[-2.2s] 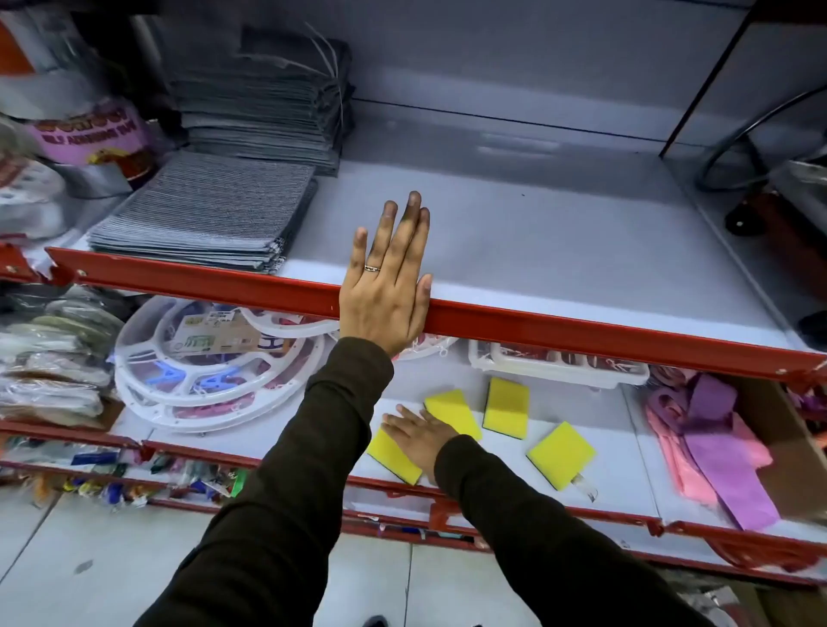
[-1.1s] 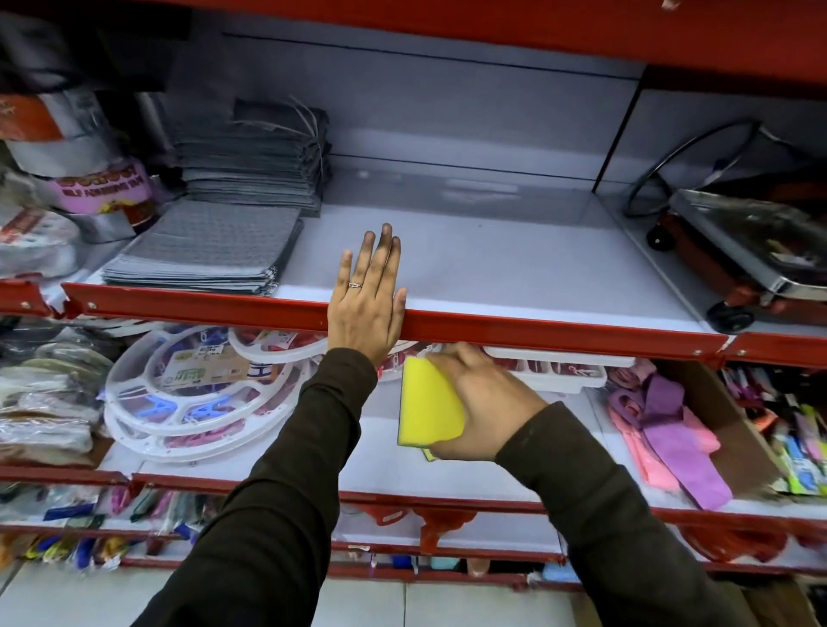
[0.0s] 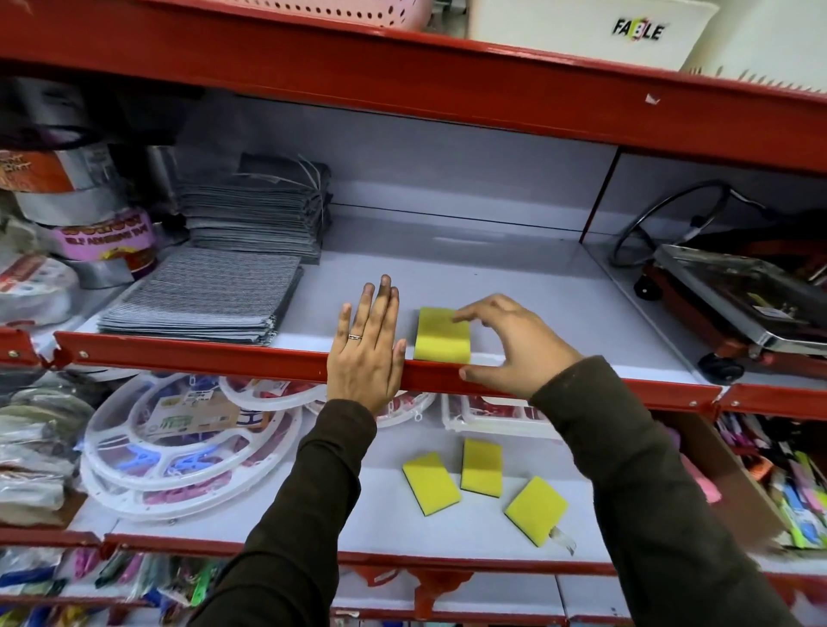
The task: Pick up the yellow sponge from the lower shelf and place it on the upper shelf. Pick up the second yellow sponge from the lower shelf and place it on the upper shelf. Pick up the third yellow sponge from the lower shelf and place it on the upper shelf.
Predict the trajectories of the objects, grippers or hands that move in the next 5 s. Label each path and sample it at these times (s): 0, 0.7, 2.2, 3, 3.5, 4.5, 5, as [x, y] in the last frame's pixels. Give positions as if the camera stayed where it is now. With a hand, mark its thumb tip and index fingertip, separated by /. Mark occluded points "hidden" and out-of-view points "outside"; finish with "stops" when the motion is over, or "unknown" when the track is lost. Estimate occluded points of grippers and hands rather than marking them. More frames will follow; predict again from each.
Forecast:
yellow sponge: [430, 482] [430, 482] [519, 323] [500, 340] stops
yellow sponge: [482, 467] [482, 467] [482, 467] [482, 467] [478, 464] [501, 456] [568, 329]
right hand: [461, 371]/[452, 317] [455, 498]/[428, 440] [521, 355]/[519, 287] [528, 454]/[515, 427] [481, 490]/[482, 436] [502, 502]/[499, 414] [564, 366]/[572, 287]

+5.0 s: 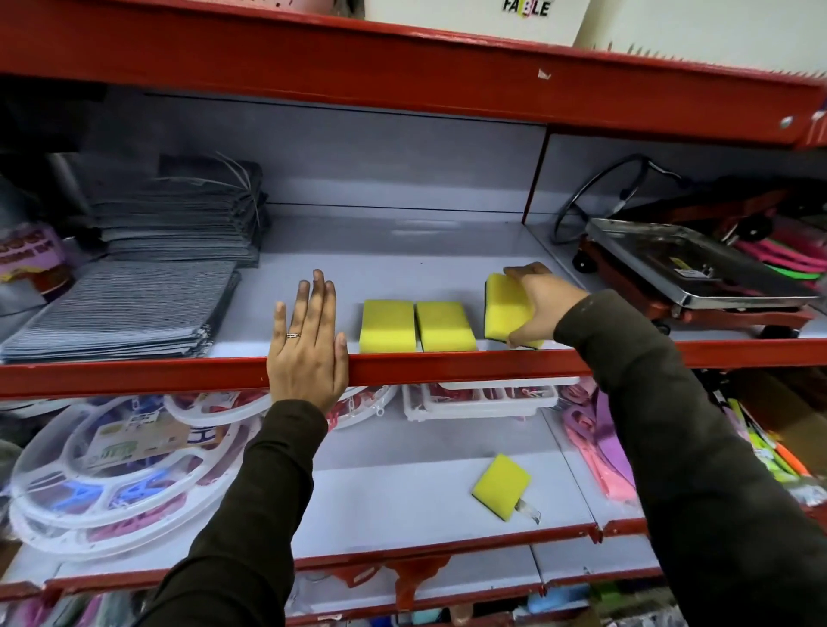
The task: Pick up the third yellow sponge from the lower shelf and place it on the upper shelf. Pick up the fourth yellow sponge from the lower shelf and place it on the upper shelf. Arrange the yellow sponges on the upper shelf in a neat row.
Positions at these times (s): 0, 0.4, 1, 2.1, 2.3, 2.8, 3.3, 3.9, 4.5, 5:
yellow sponge: [445, 327] [445, 327] [445, 327] [445, 327] [445, 327] [445, 327] [440, 326] [424, 331] [432, 332] [432, 332]
yellow sponge: [501, 486] [501, 486] [501, 486] [562, 360] [567, 311] [554, 324] stops
left hand: [334, 329]/[317, 280] [337, 333]/[313, 282] [337, 329]/[306, 282] [334, 331]/[309, 279] [335, 332]/[312, 280] [335, 331]/[316, 278] [382, 347]/[385, 318] [392, 372]/[373, 338] [443, 374]/[412, 325] [547, 376]/[515, 319]
right hand: [507, 346]/[509, 269] [490, 342]/[488, 281] [493, 483]/[497, 433] [571, 406]/[546, 335] [572, 348]/[554, 293] [554, 332]/[531, 299] [460, 350]/[438, 327] [439, 374]/[422, 339] [473, 364]/[463, 318] [553, 376]/[544, 330]

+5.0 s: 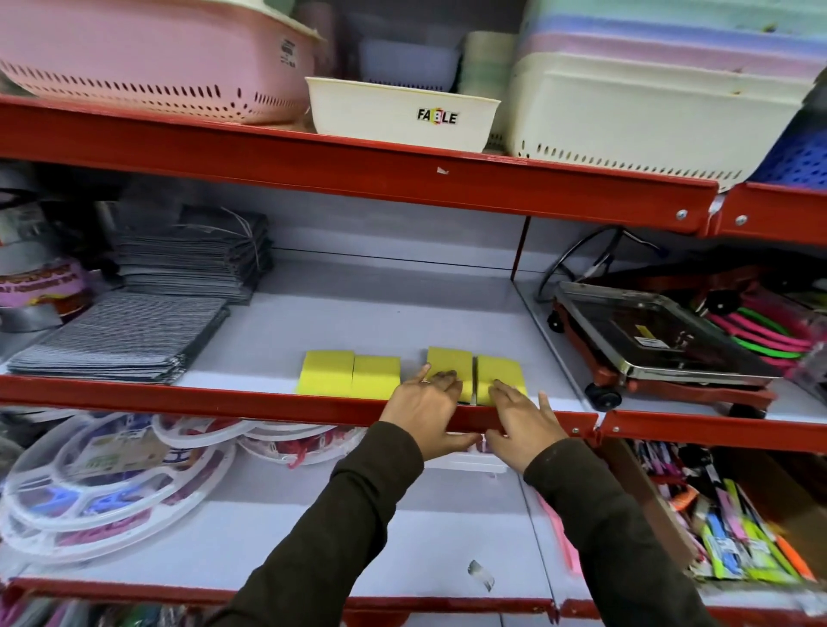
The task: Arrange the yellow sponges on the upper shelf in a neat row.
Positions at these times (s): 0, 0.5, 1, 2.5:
yellow sponge: [450, 372] [423, 378] stops
yellow sponge: [500, 380] [472, 382] stops
left hand: [480, 431]/[461, 372] [461, 440]/[432, 385] [397, 389]/[380, 357] [378, 411]/[357, 375]
right hand: [487, 432]/[489, 385] [462, 436]/[455, 389] [450, 404]/[440, 370] [414, 415]/[419, 381]

